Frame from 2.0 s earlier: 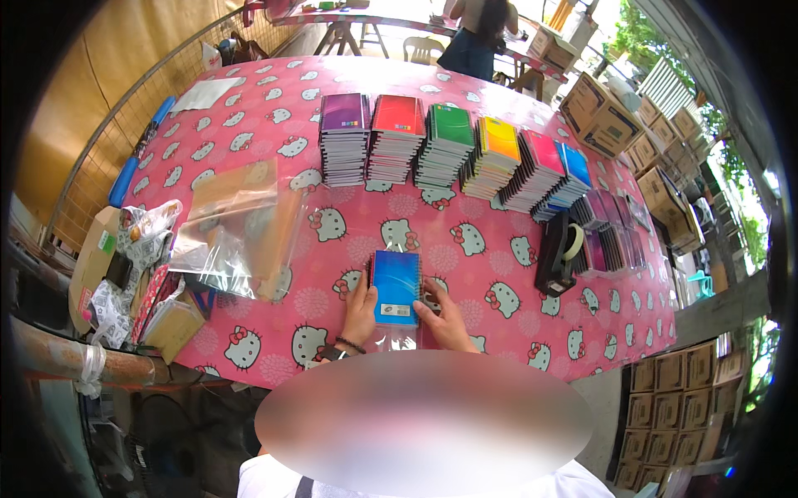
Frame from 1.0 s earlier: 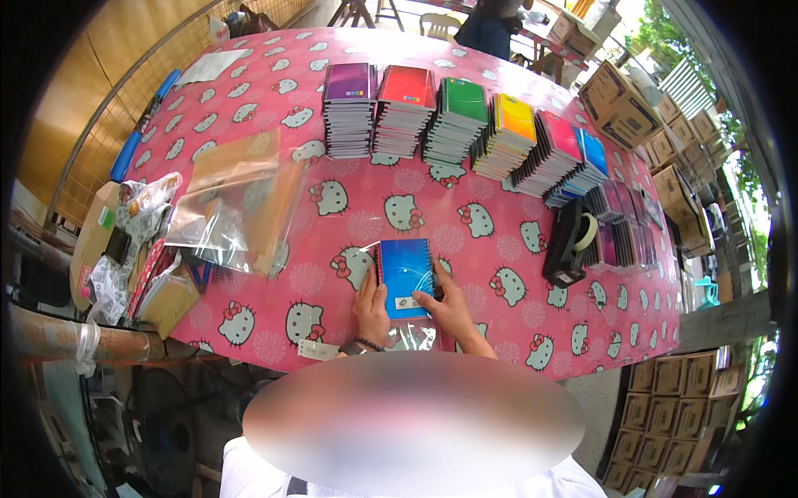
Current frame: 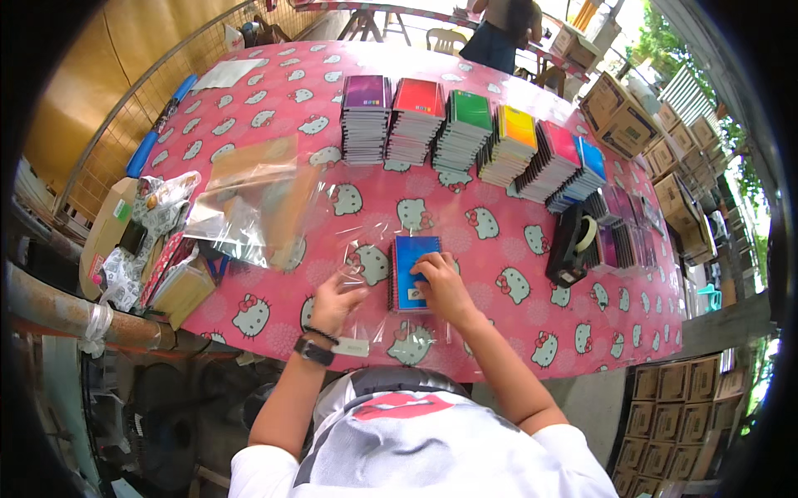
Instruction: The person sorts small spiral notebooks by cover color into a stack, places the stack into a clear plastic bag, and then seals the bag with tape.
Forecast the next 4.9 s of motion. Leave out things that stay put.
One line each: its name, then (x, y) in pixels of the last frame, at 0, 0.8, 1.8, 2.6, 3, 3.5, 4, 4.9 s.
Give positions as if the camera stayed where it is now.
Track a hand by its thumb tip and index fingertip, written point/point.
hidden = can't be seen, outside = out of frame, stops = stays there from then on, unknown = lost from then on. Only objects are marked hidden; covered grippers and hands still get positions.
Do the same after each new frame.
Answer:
clear plastic wrapper: (387, 284) (401, 274) (420, 265) (425, 273) (425, 273) (419, 275) (423, 271) (424, 268)
left hand: (363, 290)/(355, 267) (384, 233)/(381, 215) (402, 282)/(401, 247) (418, 293)/(424, 249) (419, 292)/(424, 248) (417, 295)/(423, 242) (408, 278)/(388, 231) (413, 311)/(397, 254)
right hand: (415, 286)/(413, 266) (407, 265)/(418, 270) (419, 309)/(429, 251) (444, 280)/(485, 231) (581, 255)/(594, 253) (469, 258)/(474, 253) (443, 293)/(455, 280) (422, 306)/(443, 254)

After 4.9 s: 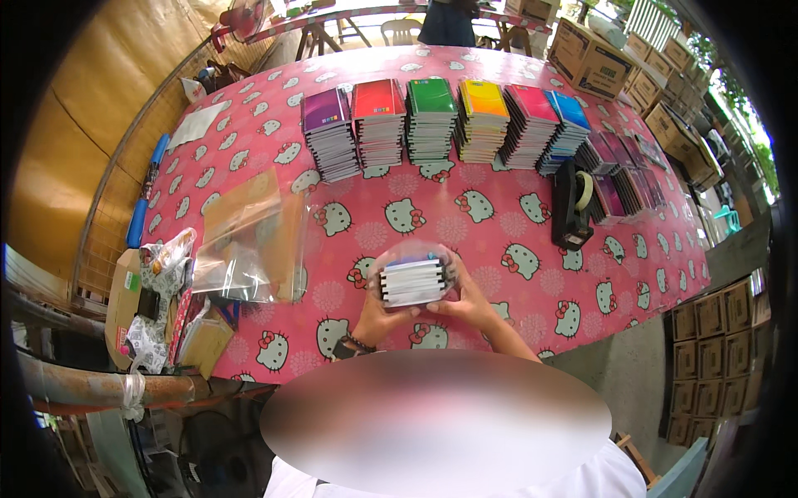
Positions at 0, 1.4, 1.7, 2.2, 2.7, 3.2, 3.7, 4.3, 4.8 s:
left hand: (420, 312)/(393, 258) (385, 329)/(389, 290) (391, 332)/(410, 292) (397, 331)/(421, 291) (394, 332)/(410, 290) (387, 328)/(400, 289) (399, 338)/(418, 291) (423, 305)/(398, 256) (417, 302)/(414, 276)
right hand: (427, 305)/(438, 247) (469, 315)/(437, 291) (458, 321)/(417, 302) (470, 235)/(458, 231) (577, 214)/(578, 222) (471, 229)/(470, 237) (405, 281)/(427, 267) (444, 256)/(440, 245) (433, 301)/(432, 254)

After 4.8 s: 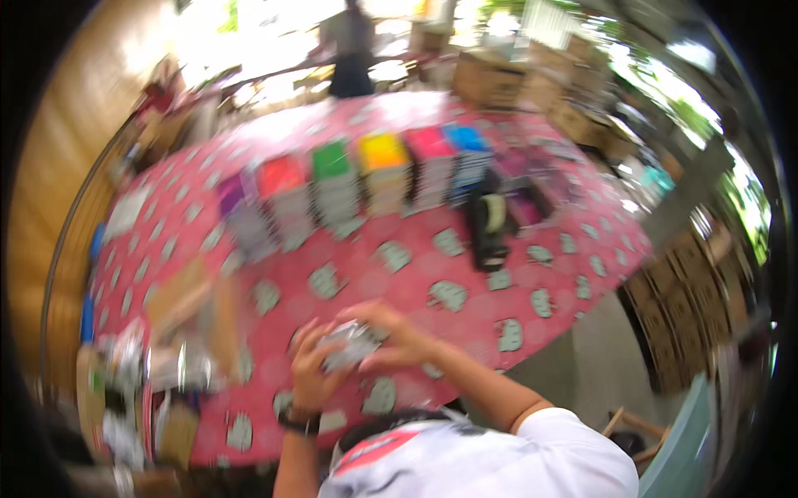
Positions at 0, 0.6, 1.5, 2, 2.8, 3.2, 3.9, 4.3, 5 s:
bundle of small spiral notebooks: (348, 346) (328, 348) (343, 353) (339, 354) (350, 345) (356, 344) (355, 346) (362, 346) (364, 347)
clear plastic wrapper: (348, 346) (328, 348) (343, 353) (338, 354) (350, 345) (356, 344) (355, 346) (360, 341) (363, 345)
left hand: (352, 365)/(341, 342) (321, 358)/(298, 338) (360, 384)/(342, 350) (361, 386)/(343, 349) (372, 382)/(352, 339) (371, 381)/(348, 328) (357, 364)/(291, 308) (361, 388)/(335, 352) (361, 397)/(367, 358)
right hand: (363, 361)/(350, 319) (329, 356)/(335, 340) (486, 236)/(490, 236) (498, 251)/(497, 255) (343, 345)/(353, 314) (361, 322)/(372, 320) (375, 350)/(365, 306) (407, 362)/(385, 341) (365, 315)/(363, 319)

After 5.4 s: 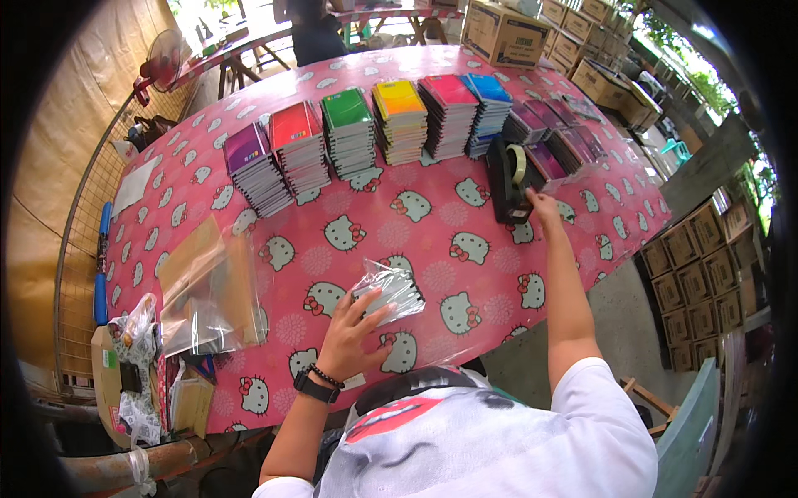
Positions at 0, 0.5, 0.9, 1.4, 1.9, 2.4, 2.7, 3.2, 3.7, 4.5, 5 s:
clear plastic wrapper: (389, 290) (386, 292) (384, 296) (380, 294) (380, 293) (388, 296) (378, 295) (385, 301) stops
left hand: (385, 347)/(392, 309) (389, 348)/(390, 309) (383, 360)/(392, 310) (366, 338)/(343, 298) (370, 291)/(366, 278) (356, 282)/(348, 269) (361, 292)/(359, 282) (375, 297)/(370, 283) (386, 327)/(380, 309) (380, 294)/(361, 272) (406, 340)/(396, 306)
right hand: (527, 190)/(528, 194) (490, 222)/(491, 231) (377, 292)/(391, 280) (417, 311)/(412, 287) (396, 285)/(388, 261) (375, 261)/(369, 248) (379, 288)/(374, 279) (391, 295)/(382, 266) (396, 322)/(389, 303) (391, 308)/(399, 289) (391, 285)/(394, 282)

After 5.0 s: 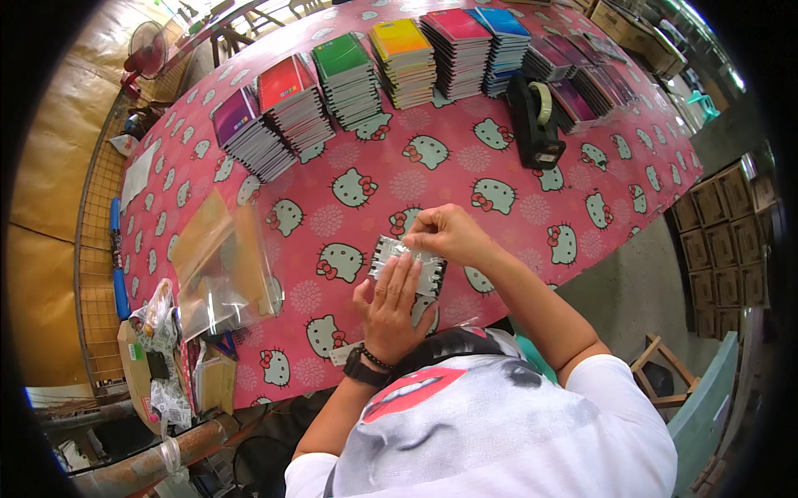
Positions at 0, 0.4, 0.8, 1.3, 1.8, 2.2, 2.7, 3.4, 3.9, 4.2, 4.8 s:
bundle of small spiral notebooks: (409, 265) (410, 264) (411, 264) (413, 263) (412, 274) (460, 220) (581, 89) (571, 88) stops
clear plastic wrapper: (409, 265) (410, 263) (413, 263) (414, 262) (410, 274) (458, 220) (580, 90) hidden hidden hidden hidden
clear plastic wrapper: hidden hidden hidden hidden hidden hidden hidden (240, 262) (299, 245) (318, 245) (306, 232)
left hand: (430, 303)/(417, 267) (432, 301)/(422, 256) (436, 304)/(428, 257) (435, 304)/(426, 247) (411, 298)/(422, 248) (435, 208)/(410, 177) (383, 247)/(374, 223) (257, 266)/(244, 258) (337, 256)/(335, 246) (334, 264)/(323, 245) (340, 258)/(328, 247)
right hand: (411, 242)/(415, 238) (550, 128)/(551, 136) (544, 174)/(543, 177) (412, 252)/(422, 222) (399, 250)/(412, 249) (492, 233)/(491, 198) (607, 105)/(605, 119) (577, 117)/(571, 106) (374, 219)/(372, 219) (346, 216)/(353, 213) (351, 245)/(345, 229)

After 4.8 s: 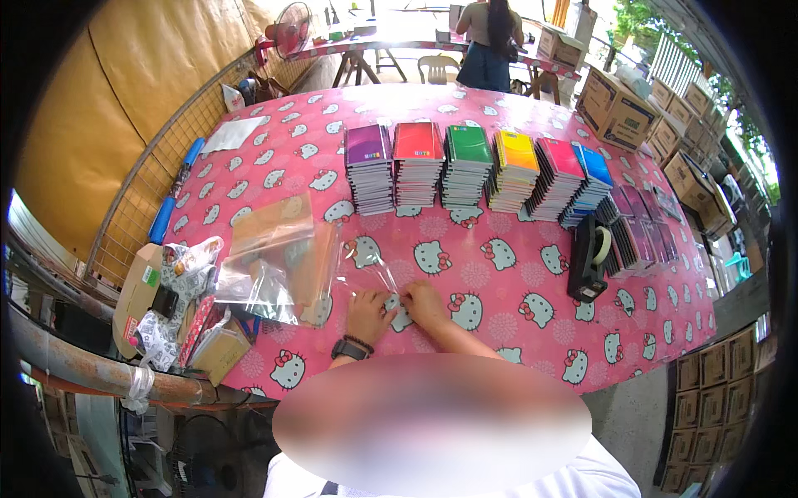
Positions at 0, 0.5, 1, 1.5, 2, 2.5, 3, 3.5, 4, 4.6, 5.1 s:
clear plastic wrapper: (370, 274) (399, 290) (466, 305) (467, 319) (440, 326) (447, 318) (426, 307) (411, 307) stops
purple spiral notebook: (367, 144) (367, 144) (367, 144) (367, 144) (367, 144) (367, 144) (367, 144) (361, 148) (332, 191) (430, 308) (428, 310)
red spiral notebook: (416, 141) (416, 141) (416, 141) (416, 141) (416, 141) (416, 141) (416, 141) (416, 141) (416, 141) (412, 142) (427, 82)
left hand: (389, 309)/(383, 295) (424, 315)/(419, 302) (437, 318)/(433, 304) (443, 316)/(446, 315) (352, 317)/(350, 317) (449, 336)/(440, 304) (428, 332)/(414, 299) (387, 317)/(374, 294) (337, 297)/(307, 282) (423, 307)/(420, 304) (422, 309)/(420, 305)
right hand: (400, 303)/(402, 288) (429, 314)/(431, 298) (456, 311)/(455, 308) (455, 322)/(453, 320) (511, 314)/(516, 310) (477, 326)/(487, 301) (454, 256)/(463, 225) (365, 181)/(358, 152) (358, 208)/(350, 200) (421, 167)/(417, 155) (444, 109)/(443, 101)

